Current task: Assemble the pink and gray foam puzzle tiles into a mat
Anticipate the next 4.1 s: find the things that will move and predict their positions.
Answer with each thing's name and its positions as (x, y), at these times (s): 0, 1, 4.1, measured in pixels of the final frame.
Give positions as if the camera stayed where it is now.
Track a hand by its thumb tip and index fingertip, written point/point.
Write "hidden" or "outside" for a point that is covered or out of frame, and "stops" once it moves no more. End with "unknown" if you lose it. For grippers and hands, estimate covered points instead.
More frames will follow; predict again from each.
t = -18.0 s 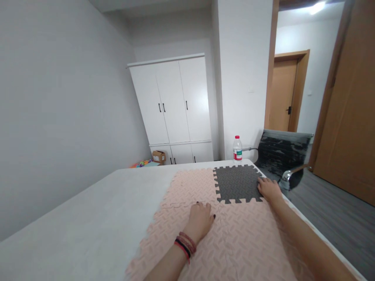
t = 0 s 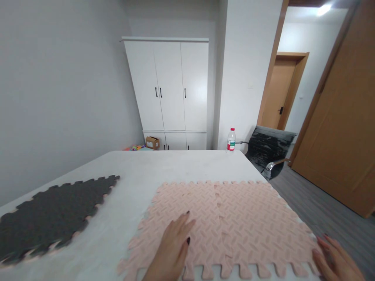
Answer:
gray foam puzzle tile: (56, 212) (56, 212) (235, 168)
left hand: (181, 241)/(192, 221) (223, 249)/(225, 227) (220, 180)/(218, 177)
right hand: (313, 251)/(310, 239) (216, 190)/(213, 185) (302, 237)/(296, 225)

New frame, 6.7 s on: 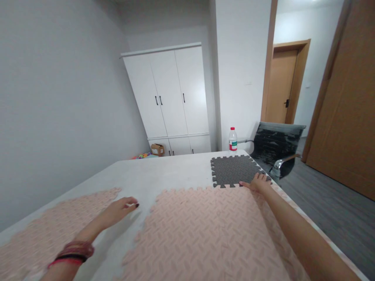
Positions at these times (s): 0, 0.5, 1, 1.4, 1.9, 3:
pink foam puzzle tile: (53, 226) (126, 196) (168, 179) (191, 169) (190, 173) (191, 173)

